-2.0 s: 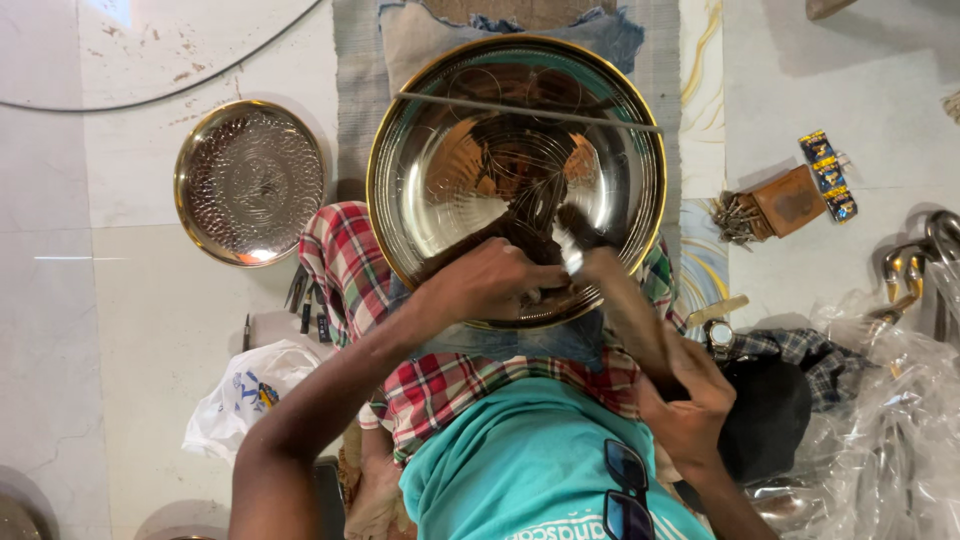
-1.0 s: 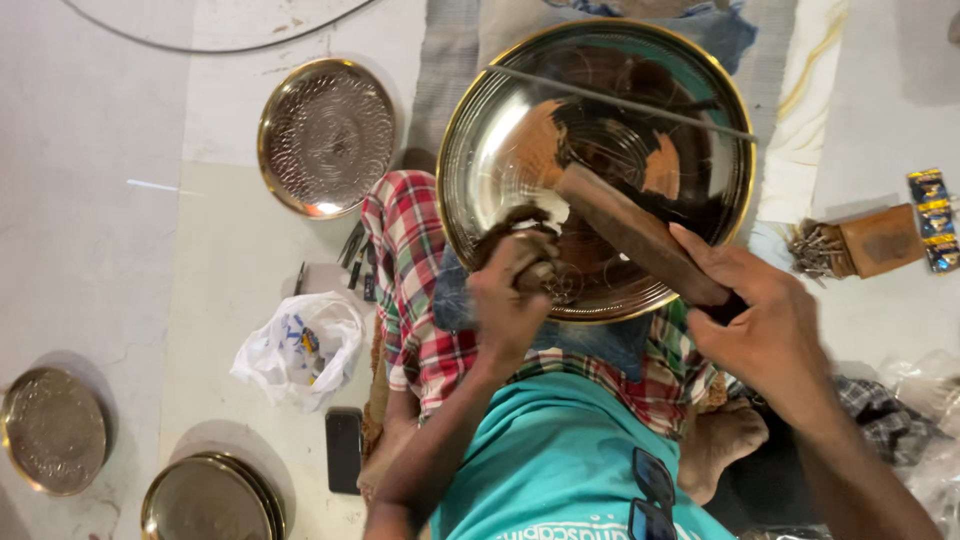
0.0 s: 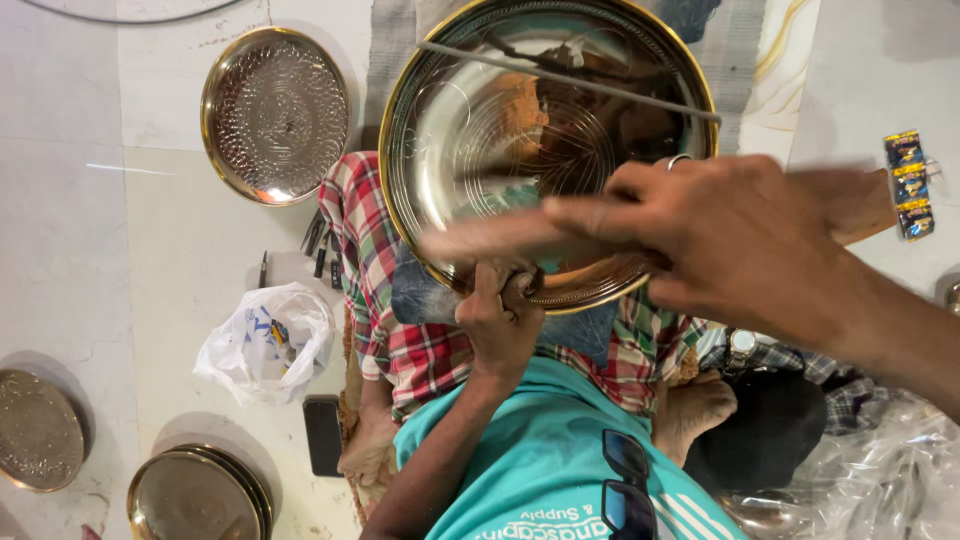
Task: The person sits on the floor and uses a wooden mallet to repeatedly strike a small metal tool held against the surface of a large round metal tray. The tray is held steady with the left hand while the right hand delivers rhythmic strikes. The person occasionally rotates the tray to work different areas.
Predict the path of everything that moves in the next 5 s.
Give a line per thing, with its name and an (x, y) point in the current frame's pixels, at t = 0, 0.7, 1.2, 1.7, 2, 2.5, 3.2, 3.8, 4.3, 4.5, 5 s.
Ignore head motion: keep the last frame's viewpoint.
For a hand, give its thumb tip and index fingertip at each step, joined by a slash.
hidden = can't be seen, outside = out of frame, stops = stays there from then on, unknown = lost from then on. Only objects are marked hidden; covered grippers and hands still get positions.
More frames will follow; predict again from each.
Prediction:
wooden mallet stick: (645, 222) (657, 245) (721, 295) (675, 350) (658, 351) (686, 331) (669, 246) (670, 239) (603, 233) (614, 226) (652, 261)
small metal punch: (510, 282) (532, 271) (560, 262) (577, 264) (588, 275) (570, 266) (512, 265) (510, 291) (527, 264) (541, 259) (544, 273)
left hand: (517, 280)/(516, 260) (524, 287)/(539, 262) (525, 294)/(556, 261) (544, 276)/(580, 253) (564, 263)/(596, 268) (535, 271)/(574, 253) (513, 265)/(519, 252) (514, 278)/(513, 263) (523, 284)/(526, 245) (529, 283)/(541, 251) (531, 288)/(554, 251)
right hand: (643, 269)/(547, 193) (667, 288)/(604, 205) (681, 315)/(696, 239) (654, 387)/(692, 327) (641, 389)/(681, 339) (680, 360)/(706, 305) (684, 284)/(612, 205) (644, 283)/(567, 221) (630, 283)/(565, 208) (645, 285)/(609, 198) (661, 294)/(644, 211)

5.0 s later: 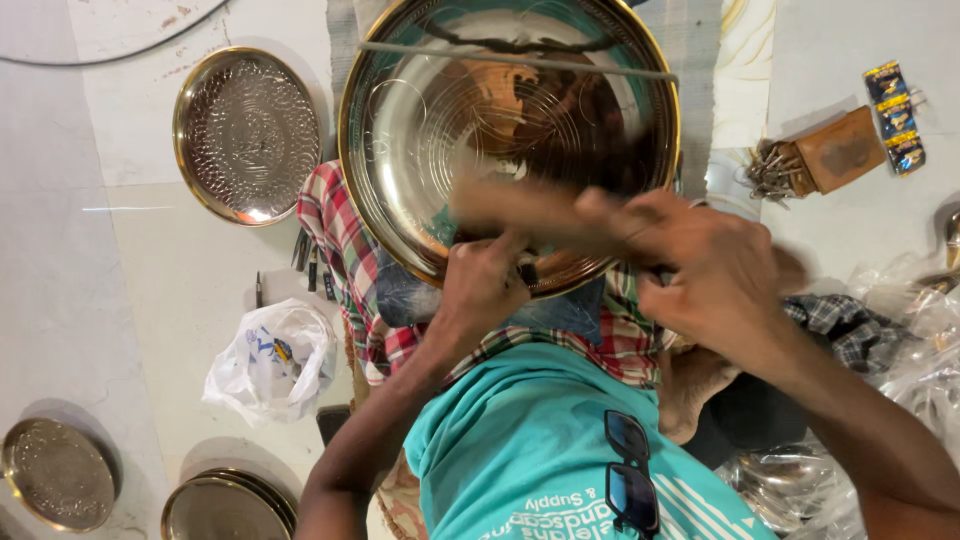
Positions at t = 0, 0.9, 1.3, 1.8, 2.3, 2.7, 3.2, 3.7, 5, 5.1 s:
wooden mallet stick: (622, 233) (644, 319) (669, 346) (688, 263) (689, 206) (643, 201) (612, 190) (634, 206) (627, 249) (647, 261)
small metal punch: (526, 258) (579, 255) (581, 264) (542, 240) (503, 266) (496, 271) (490, 253) (502, 265) (514, 269) (541, 243)
left hand: (516, 274)/(533, 234) (558, 253)/(585, 244) (541, 250)/(585, 256) (516, 244)/(546, 220) (506, 273)/(491, 235) (497, 268)/(501, 245) (488, 249)/(492, 233) (510, 271)/(503, 237) (506, 275)/(513, 252) (505, 270)/(533, 238)
right hand: (638, 264)/(606, 183) (632, 352)/(662, 301) (646, 361)/(682, 331) (677, 302)/(688, 229) (677, 238)/(589, 182) (638, 231)/(545, 175) (639, 233)/(547, 166) (624, 238)/(541, 176) (654, 289)/(617, 218) (661, 303)/(658, 232)

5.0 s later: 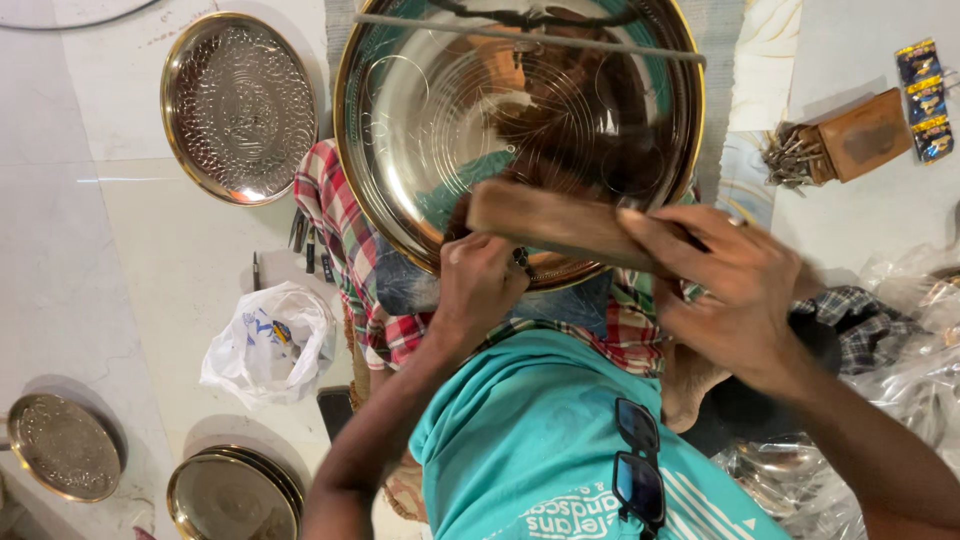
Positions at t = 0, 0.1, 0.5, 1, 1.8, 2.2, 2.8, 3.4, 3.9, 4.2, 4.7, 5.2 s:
wooden mallet stick: (638, 241) (659, 254) (651, 286) (621, 220) (609, 192) (597, 187) (759, 88) (761, 190) (633, 209) (563, 183) (681, 177) (654, 271)
small metal punch: (518, 256) (547, 230) (533, 225) (520, 225) (509, 226) (507, 236) (323, 203) (393, 220) (494, 239) (491, 253) (496, 265) (537, 247)
large round gold-rimmed metal tray: (519, 120) (519, 120) (519, 120) (519, 120) (519, 120) (519, 120) (521, 118) (547, 100) (515, 110) stops
left hand: (510, 262)/(517, 238) (509, 257)/(538, 225) (496, 248)/(533, 214) (508, 253)/(515, 219) (521, 244)/(520, 213) (517, 262)/(513, 238) (347, 197)/(314, 192) (416, 198)/(400, 186) (508, 273)/(486, 223) (506, 276)/(488, 235) (511, 275)/(504, 249) (516, 278)/(542, 241)
right hand: (664, 283)/(629, 209) (671, 297)/(672, 224) (651, 331)/(668, 261) (657, 262)/(614, 187) (617, 246)/(609, 154) (619, 229)/(549, 148) (681, 143)/(726, 132) (673, 222)/(724, 198) (654, 249)/(592, 165) (611, 230)/(510, 164) (667, 227)/(555, 174) (679, 307)/(651, 225)

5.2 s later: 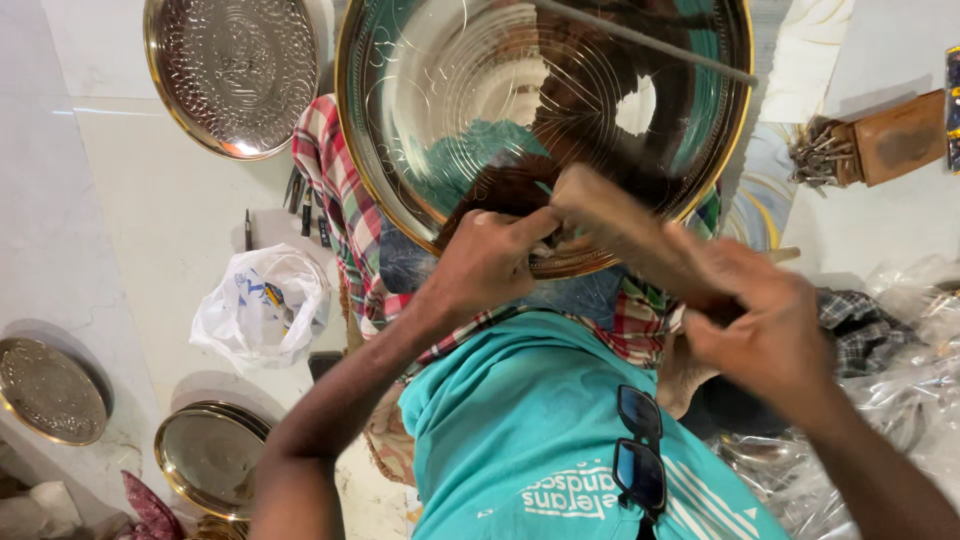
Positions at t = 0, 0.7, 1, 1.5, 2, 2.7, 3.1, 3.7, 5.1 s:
wooden mallet stick: (675, 270) (704, 320) (678, 285) (677, 261) (662, 299) (667, 297) (680, 217) (591, 178) (617, 171)
small metal punch: (552, 233) (577, 246) (563, 236) (541, 229) (551, 237) (555, 236) (507, 239) (496, 241) (503, 231)
left hand: (528, 263)/(558, 226) (521, 250)/(572, 236) (508, 253)/(551, 230) (510, 261)/(542, 226) (516, 247)/(551, 232) (516, 255)/(552, 226) (499, 256)/(509, 225) (501, 256)/(495, 221) (509, 244)/(504, 216)
right hand: (696, 308)/(678, 222) (676, 340)/(714, 283) (675, 328)/(692, 259) (671, 293)/(657, 203) (656, 338)/(681, 274) (674, 315)/(691, 271) (695, 255)/(629, 185) (636, 238)/(548, 142) (642, 226)/(584, 120)

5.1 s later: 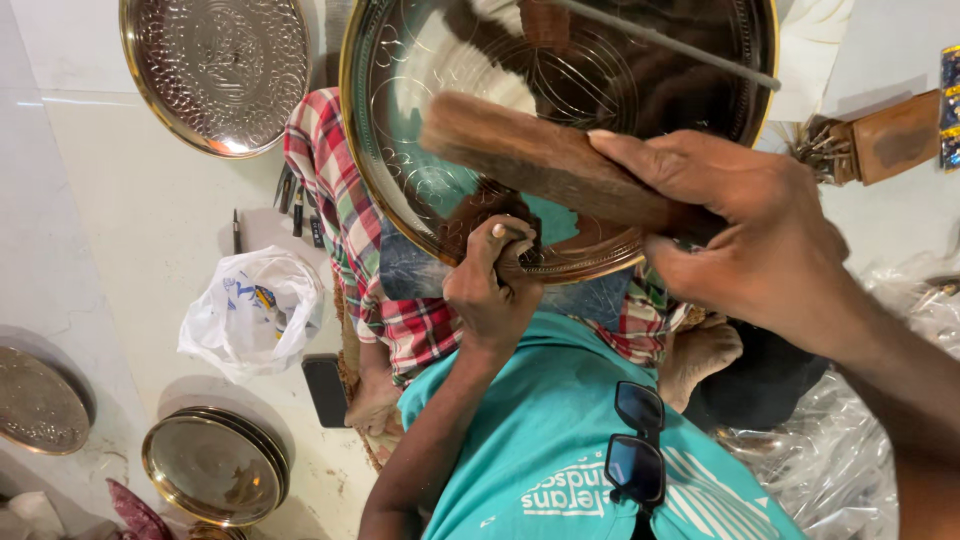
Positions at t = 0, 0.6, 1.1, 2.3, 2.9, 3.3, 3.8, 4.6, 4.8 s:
wooden mallet stick: (630, 187) (721, 209) (697, 244) (667, 326) (669, 238) (682, 208) (671, 194) (672, 187) (688, 181)
small metal punch: (506, 240) (507, 258) (551, 224) (587, 250) (547, 226) (516, 233) (512, 197) (522, 206) (540, 203)
left hand: (511, 253)/(508, 226) (518, 254)/(512, 239) (522, 261)/(551, 218) (547, 237)/(583, 238) (519, 261)/(542, 212) (510, 262)/(516, 223) (500, 194)/(520, 180) (518, 229)/(518, 191) (526, 228)/(541, 194)
right hand: (654, 242)/(599, 137) (688, 259)/(594, 176) (700, 288)/(691, 193) (663, 350)/(697, 309) (692, 283)/(671, 194) (717, 256)/(633, 184) (682, 263)/(683, 159) (705, 248)/(643, 145) (721, 252)/(682, 160)

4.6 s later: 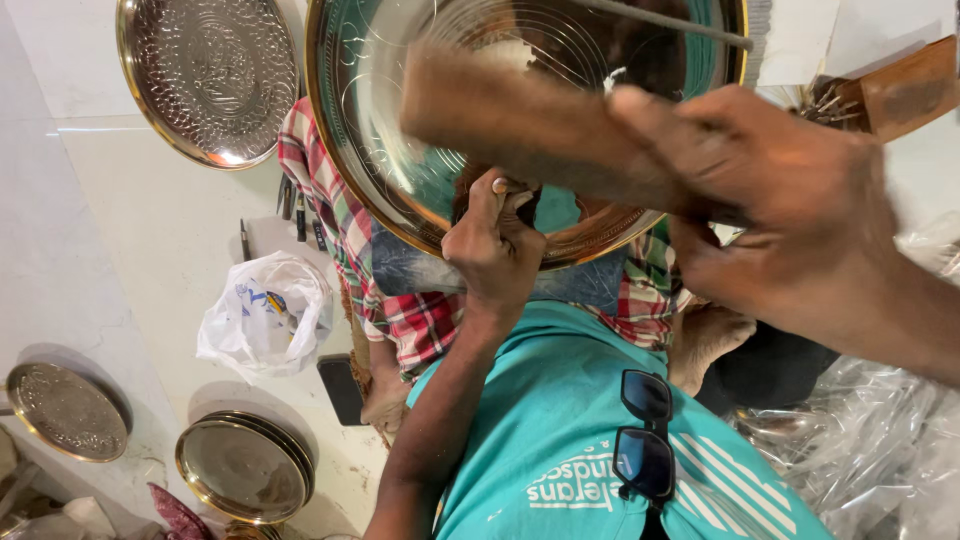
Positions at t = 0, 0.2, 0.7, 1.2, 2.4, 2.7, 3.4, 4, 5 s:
wooden mallet stick: (638, 158) (662, 151) (690, 237) (678, 275) (676, 149) (723, 141) (670, 226) (725, 179) (640, 157)
small metal punch: (506, 192) (523, 188) (548, 181) (578, 184) (493, 206) (500, 224) (534, 169) (502, 192) (486, 191)
left hand: (504, 216)/(499, 178) (512, 215)/(522, 178) (520, 204)/(551, 173) (530, 185)/(575, 174) (502, 205)/(496, 196) (513, 216)/(500, 201) (501, 190)/(530, 157) (496, 200)/(495, 134) (496, 206)/(485, 160)
right hand: (682, 219)/(599, 115) (706, 222)/(650, 129) (708, 286)/(720, 203) (676, 318)/(699, 245) (673, 217)/(563, 134) (671, 213)/(549, 135) (677, 271)/(689, 187) (706, 227)/(644, 126) (646, 195)/(540, 103)

